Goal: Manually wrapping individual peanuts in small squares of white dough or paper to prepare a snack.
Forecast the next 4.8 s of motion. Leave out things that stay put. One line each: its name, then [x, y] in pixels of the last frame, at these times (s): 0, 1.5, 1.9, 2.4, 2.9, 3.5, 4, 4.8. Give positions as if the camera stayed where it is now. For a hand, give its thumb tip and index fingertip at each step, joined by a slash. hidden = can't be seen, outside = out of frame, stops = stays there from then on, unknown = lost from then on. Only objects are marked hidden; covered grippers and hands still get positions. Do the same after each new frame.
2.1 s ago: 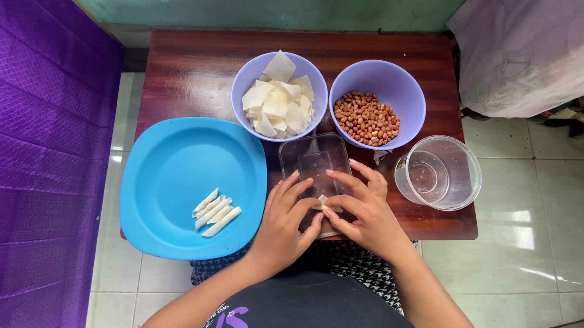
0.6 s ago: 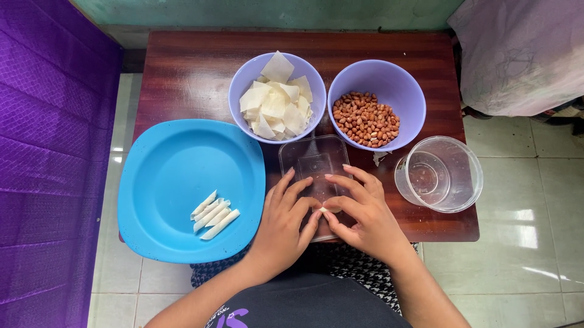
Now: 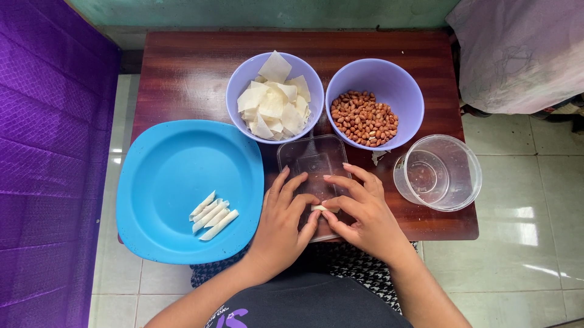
white rolled wrapper: [319, 208] [318, 211] [315, 213] [313, 212] [316, 213] [271, 221] [179, 212] [190, 206]
left hand: [317, 212]/[315, 205] [320, 215]/[319, 209] [319, 215]/[319, 210] [320, 213]/[318, 212] [320, 218]/[320, 207] [263, 231]/[267, 218] [173, 217]/[172, 207] [179, 208]/[182, 204]
right hand: [324, 214]/[326, 209] [325, 216]/[324, 208] [325, 218]/[323, 209] [324, 218]/[321, 209] [326, 217]/[322, 209] [275, 230]/[271, 224] [180, 208]/[178, 206] [190, 203]/[189, 199]

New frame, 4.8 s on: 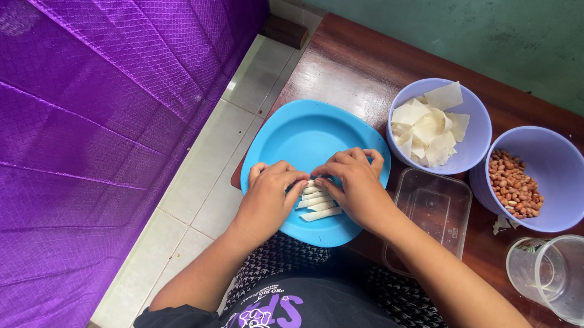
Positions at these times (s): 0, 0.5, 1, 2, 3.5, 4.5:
white rolled wrapper: [310, 183] [312, 184] [323, 184] stops
white square dough wrapper: hidden hidden hidden [451, 116] [448, 236] [452, 242]
left hand: [306, 182]/[307, 179] [308, 187]/[309, 179] [317, 179]/[320, 168] [429, 130]/[443, 107] [438, 248]/[466, 225] [453, 264]/[464, 257]
right hand: [316, 182]/[316, 178] [320, 183]/[319, 179] [364, 190]/[363, 183] [458, 125]/[458, 123] [453, 243]/[455, 218] [470, 262]/[471, 247]

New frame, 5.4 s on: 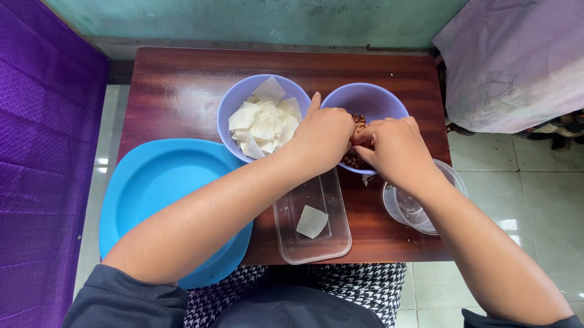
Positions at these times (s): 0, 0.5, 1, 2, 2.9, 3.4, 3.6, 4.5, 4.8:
left hand: [343, 142]/[338, 139] [332, 219]/[343, 204] [306, 250]/[312, 239] [305, 239]/[304, 234] [305, 238]/[304, 232] [305, 237]/[303, 233] [307, 237]/[304, 231] [303, 239]/[300, 239] [305, 237]/[306, 231]
right hand: [356, 151]/[354, 147] [356, 182]/[358, 175] [323, 237]/[317, 228] [314, 233]/[310, 229] [313, 235]/[307, 230] [313, 237]/[306, 233] stops

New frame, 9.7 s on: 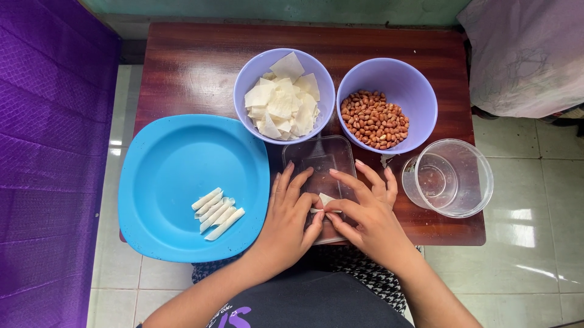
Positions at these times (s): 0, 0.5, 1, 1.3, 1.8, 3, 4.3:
right hand: [330, 217]/[328, 214] [328, 211]/[327, 207] [328, 214]/[328, 208] [328, 213]/[331, 209] [330, 213]/[332, 210] [330, 211]/[330, 207] [339, 214]/[338, 197]

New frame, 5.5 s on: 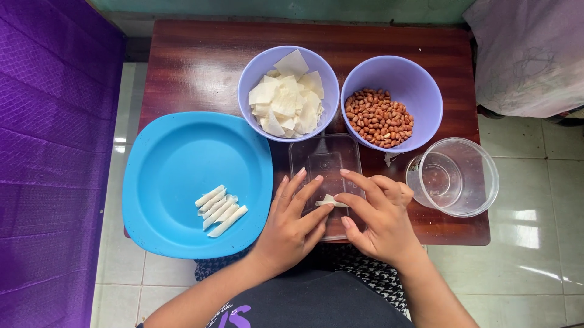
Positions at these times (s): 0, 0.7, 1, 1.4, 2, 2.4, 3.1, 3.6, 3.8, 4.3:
right hand: [344, 216]/[339, 201] [334, 219]/[328, 200] [333, 218]/[328, 203] [333, 217]/[332, 204] [333, 217]/[332, 201] [333, 215]/[335, 204] [335, 215]/[336, 212] [333, 208]/[332, 206] stops

